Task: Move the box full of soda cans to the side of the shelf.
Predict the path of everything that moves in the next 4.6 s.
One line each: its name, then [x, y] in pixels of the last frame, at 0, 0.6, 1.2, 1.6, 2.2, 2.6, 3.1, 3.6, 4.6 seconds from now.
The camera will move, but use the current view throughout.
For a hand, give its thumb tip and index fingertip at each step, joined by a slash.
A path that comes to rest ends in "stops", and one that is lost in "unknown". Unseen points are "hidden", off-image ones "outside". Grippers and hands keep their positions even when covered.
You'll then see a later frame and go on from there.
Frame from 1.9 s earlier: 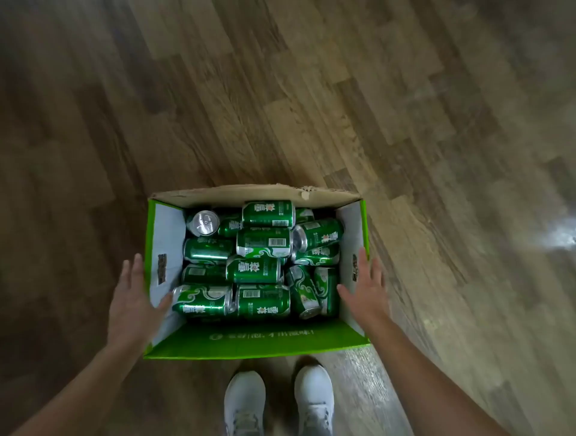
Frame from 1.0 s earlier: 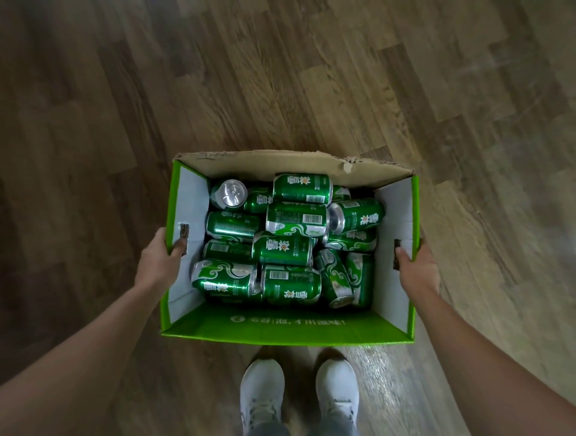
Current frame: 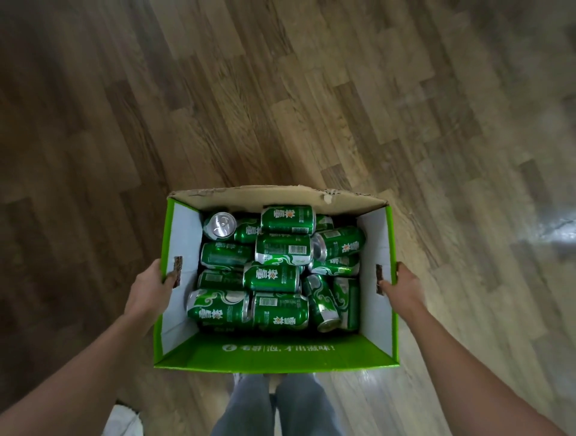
green cardboard box of cans: [278, 279] [312, 240] [278, 9] outside outside outside outside outside outside
green soda can: [219, 307] [207, 294] [154, 71] outside outside outside outside outside outside
green soda can: [284, 249] [320, 186] outside outside outside outside outside outside outside
left hand: [174, 270]/[174, 269] [116, 226]/[120, 224] outside outside outside outside outside outside outside
right hand: [382, 281]/[387, 275] [479, 233]/[484, 221] outside outside outside outside outside outside outside

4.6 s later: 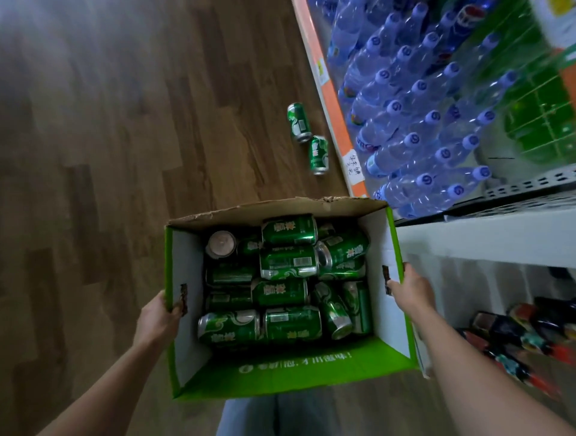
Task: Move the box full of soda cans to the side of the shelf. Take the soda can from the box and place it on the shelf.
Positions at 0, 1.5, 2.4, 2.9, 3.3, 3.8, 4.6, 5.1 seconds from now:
green cardboard box of cans: [288, 295] [295, 263] stops
green soda can: [229, 327] [257, 295] stops
green soda can: [289, 262] [296, 242] stops
left hand: [180, 305]/[180, 299] [223, 278]/[219, 273] [229, 279]/[210, 266] [240, 286]/[223, 257] [244, 302]/[228, 259] [168, 298]/[176, 230] [223, 193]/[259, 159] [265, 141]/[316, 121]
right hand: [390, 281]/[401, 271] [371, 250]/[381, 248] [364, 256]/[378, 248] [335, 278]/[347, 246] [325, 298]/[334, 255] [281, 308]/[322, 262] [282, 267]/[341, 261] [293, 225]/[345, 251]

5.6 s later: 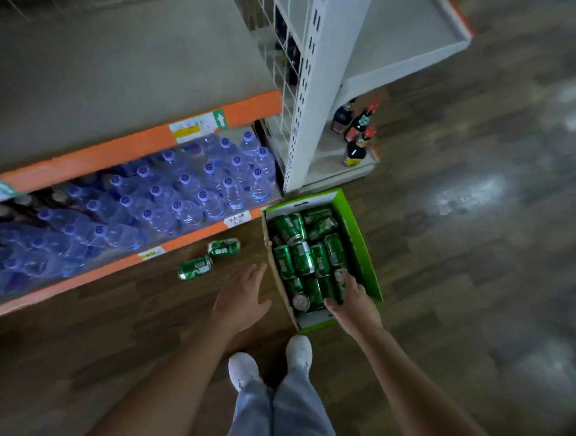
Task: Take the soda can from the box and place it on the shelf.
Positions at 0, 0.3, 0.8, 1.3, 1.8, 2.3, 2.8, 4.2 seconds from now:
green soda can: [343, 281] [343, 281] [343, 281] [343, 281] [343, 281] [343, 282] [336, 282] [322, 256]
green soda can: [303, 258] [303, 258] [303, 258] [303, 258] [303, 258] [303, 261] [305, 259] [279, 217]
left hand: [274, 298]/[266, 260] [291, 293]/[288, 260] [297, 270]/[315, 246] [291, 264]/[312, 252] [295, 268]/[322, 257] [289, 266]/[311, 259] [299, 268]/[319, 257] [272, 236]/[299, 196]
right hand: [324, 297]/[346, 269] [338, 296]/[361, 273] [340, 296]/[361, 286] [325, 287]/[347, 285] [333, 284]/[356, 279] [334, 283]/[353, 275] [326, 285]/[348, 275] [309, 272]/[341, 234]

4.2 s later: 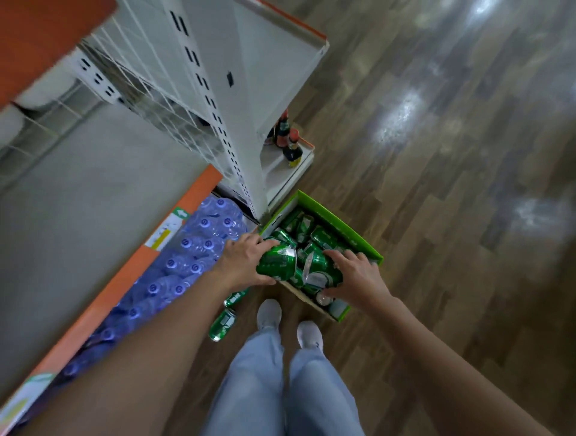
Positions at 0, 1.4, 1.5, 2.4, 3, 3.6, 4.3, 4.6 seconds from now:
green soda can: [321, 268] outside outside hidden outside outside hidden hidden
green soda can: [275, 262] outside outside hidden hidden hidden hidden hidden
left hand: [277, 278]/[278, 234] outside outside unknown
right hand: [319, 286]/[324, 243] outside/[41, 376] outside unknown

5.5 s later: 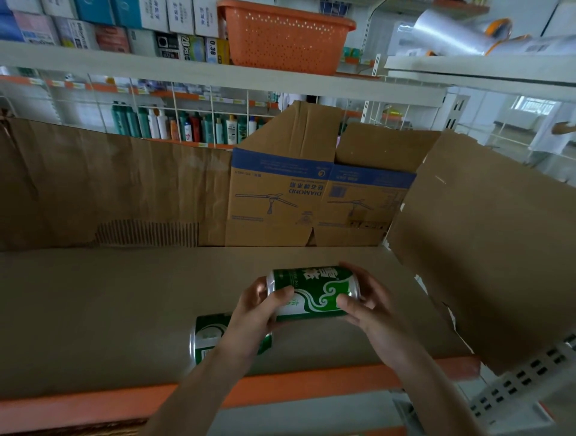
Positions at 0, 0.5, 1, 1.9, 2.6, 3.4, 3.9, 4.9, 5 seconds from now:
green soda can: [312, 292] [304, 310] [313, 308] [325, 310] [325, 306] [344, 310] [398, 298] [382, 248] [382, 245]
left hand: [297, 295]/[293, 276] [309, 327]/[303, 292] [318, 325]/[306, 298] [327, 355]/[327, 321] [342, 350]/[318, 319] [349, 351]/[330, 309] [382, 346]/[356, 297] [350, 342]/[340, 327] [348, 344]/[339, 327]
right hand: [330, 304]/[332, 268] [326, 316]/[323, 264] [332, 304]/[327, 273] [337, 294]/[328, 269] [321, 311]/[326, 279] [347, 334]/[347, 291] [395, 315]/[399, 285] [380, 261]/[391, 241] [380, 260]/[388, 240]

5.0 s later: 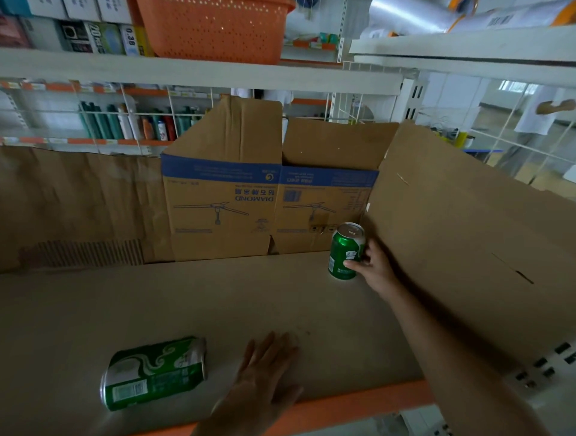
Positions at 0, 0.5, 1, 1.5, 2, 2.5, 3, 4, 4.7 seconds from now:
green soda can: [154, 372] [154, 372] [154, 372] [154, 372] [154, 372] [154, 372] [159, 367] [217, 378] [224, 381]
left hand: [299, 373]/[295, 349] [298, 369]/[295, 350] [300, 370]/[298, 351] [302, 382]/[299, 349] [297, 383]/[303, 352] [180, 363]/[196, 318] [148, 409]/[163, 342] [190, 420]/[210, 350] outside/[231, 369]
right hand: [345, 267]/[354, 244] [343, 255]/[354, 232] [342, 253]/[353, 231] [340, 254]/[357, 232] [318, 320]/[332, 286] [292, 363]/[296, 343] [298, 382]/[299, 342] [228, 385]/[243, 331] [219, 393]/[232, 329]

